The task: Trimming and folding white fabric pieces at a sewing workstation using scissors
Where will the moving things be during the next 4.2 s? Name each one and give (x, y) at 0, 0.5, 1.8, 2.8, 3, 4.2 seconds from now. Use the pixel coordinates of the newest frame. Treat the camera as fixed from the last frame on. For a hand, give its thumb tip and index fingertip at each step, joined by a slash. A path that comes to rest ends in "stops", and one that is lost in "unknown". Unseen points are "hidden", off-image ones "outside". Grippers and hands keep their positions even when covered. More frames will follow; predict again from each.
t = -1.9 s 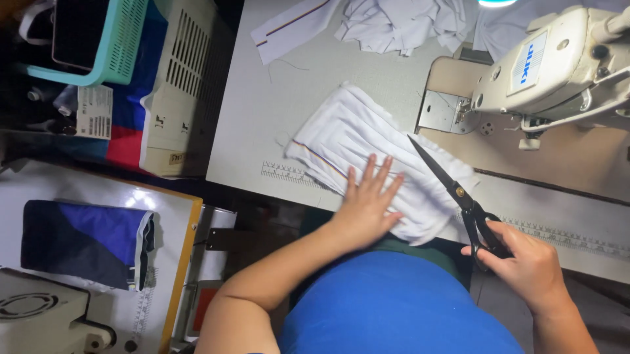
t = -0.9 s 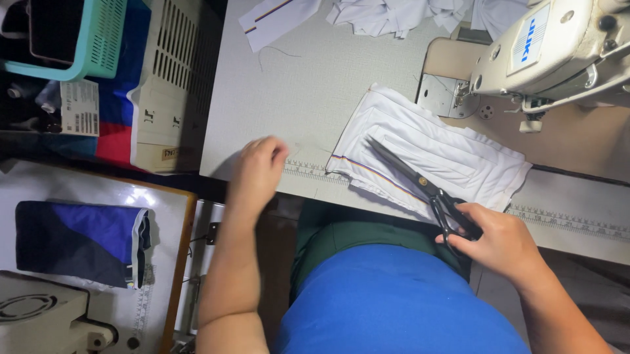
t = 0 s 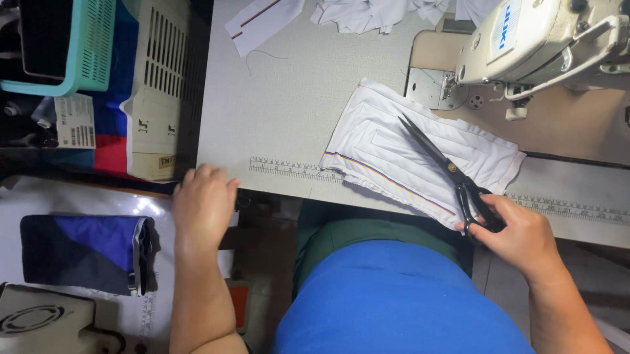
black tailor's scissors: (454, 171) (446, 203) (515, 192) (514, 197) (515, 197) (556, 224)
quilted white fabric pad with stripe: (420, 155) (429, 151) (406, 146) stops
left hand: (237, 184)/(233, 172) (345, 166)/(361, 149) (400, 156)/(398, 134) (436, 156)/(440, 158) (438, 155)/(441, 158) (468, 203)/(487, 195)
right hand: (473, 228)/(484, 202) (483, 233)/(486, 212) (533, 245)/(550, 221) (560, 238)/(564, 217) (567, 239)/(565, 217) (581, 271)/(604, 248)

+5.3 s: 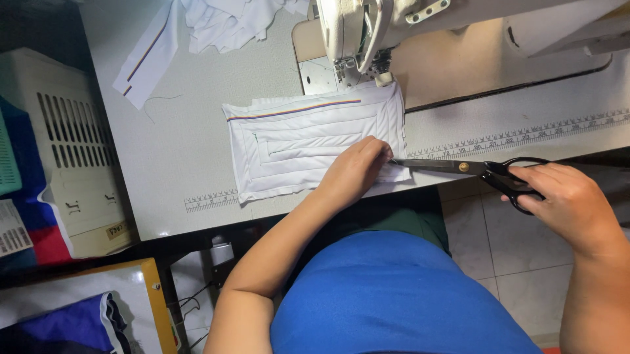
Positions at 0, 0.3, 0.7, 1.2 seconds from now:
black tailor's scissors: (467, 167) (495, 134) (482, 109) (486, 100)
left hand: (384, 157)/(385, 160) (283, 244)/(271, 247) (233, 196)/(237, 179) (242, 172)/(237, 176)
right hand: (515, 191)/(514, 170) (523, 171)/(533, 148) (513, 156)/(514, 135) (506, 147)/(522, 115)

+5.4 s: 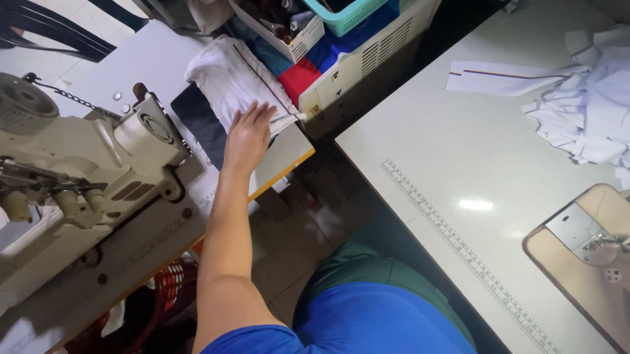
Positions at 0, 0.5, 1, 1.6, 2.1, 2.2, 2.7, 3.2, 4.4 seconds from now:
left hand: (267, 127)/(275, 110) (271, 127)/(269, 111) (366, 124)/(377, 90) outside outside outside outside outside outside

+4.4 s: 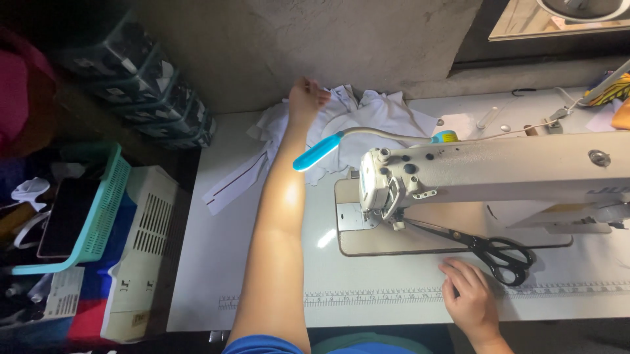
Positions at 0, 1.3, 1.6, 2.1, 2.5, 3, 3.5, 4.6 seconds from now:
large white fabric sheet: (359, 116) (105, 200) hidden (215, 280) (230, 265) (270, 257) (267, 281) (268, 283)
left hand: (315, 81)/(317, 86) (9, 53)/outside (86, 187)/(15, 185) (85, 187)/(93, 173) (102, 232)/(105, 219) (171, 309)/(184, 288) (240, 274)/(232, 256) (256, 244)/(238, 223)
right hand: (452, 275)/(441, 267) (435, 278)/(423, 272) (295, 316)/(285, 273) (404, 267)/(407, 263) (451, 274)/(442, 269) (410, 308)/(391, 307) (386, 293)/(382, 271) (369, 285)/(381, 247)

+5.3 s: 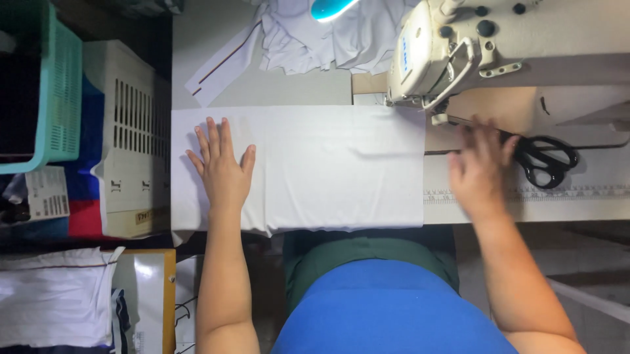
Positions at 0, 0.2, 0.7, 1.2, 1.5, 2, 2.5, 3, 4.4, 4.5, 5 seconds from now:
black tailor's scissors: (516, 142) (512, 142) (511, 136) (507, 116) stops
large white fabric sheet: (300, 167) (297, 167) (282, 175) (279, 185) stops
striped white fabric strip with curved edge: hidden hidden hidden hidden outside (283, 27) (325, 144) (310, 200) (306, 130) (306, 128) (297, 135)
left hand: (253, 149)/(225, 122) (261, 153)/(238, 125) (241, 156)/(216, 128) (300, 56)/(294, 40) outside (255, 35)/(262, 29) (348, 214)/(348, 206) (207, 206)/(204, 209) (214, 125)/(211, 123) (215, 128)/(213, 125) (204, 134)/(201, 130)
right hand: (451, 155)/(455, 128) (496, 142)/(488, 123) (507, 130)/(497, 112) (468, 143)/(462, 130) (444, 158)/(435, 147) (449, 163)/(437, 152) (326, 192)/(340, 159) (412, 163)/(406, 155) (389, 118)/(400, 114) (388, 118)/(400, 113) (380, 123)/(391, 118)

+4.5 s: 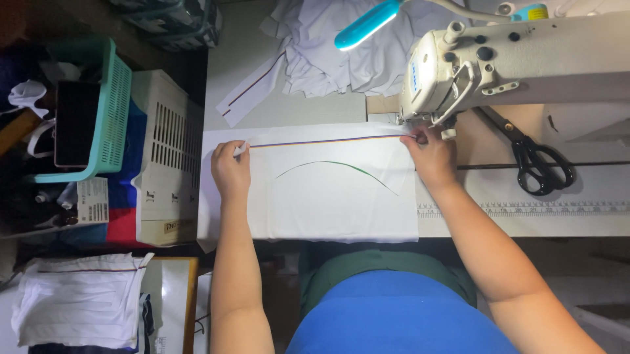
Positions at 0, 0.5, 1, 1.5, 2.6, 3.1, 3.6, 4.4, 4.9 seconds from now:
striped white fabric strip with curved edge: (327, 148) (322, 154) (323, 149) (320, 148) (292, 161) stops
small plain white fabric piece: hidden hidden hidden hidden (313, 51) (315, 48) (333, 195) (379, 210) (338, 181)
left hand: (244, 149)/(243, 146) (234, 154)/(232, 151) (235, 153)/(232, 149) (231, 149)/(228, 146) (304, 59)/(313, 33) (293, 30)/(298, 34) (361, 158)/(360, 154) (321, 233)/(317, 230) (289, 190)/(272, 165)
right hand: (404, 140)/(415, 135) (396, 144)/(406, 140) (394, 140)/(408, 139) (394, 145)/(398, 139) (392, 148)/(394, 148) (396, 147)/(397, 150) (357, 172)/(356, 162) (446, 188)/(449, 181) (394, 177)/(408, 162)

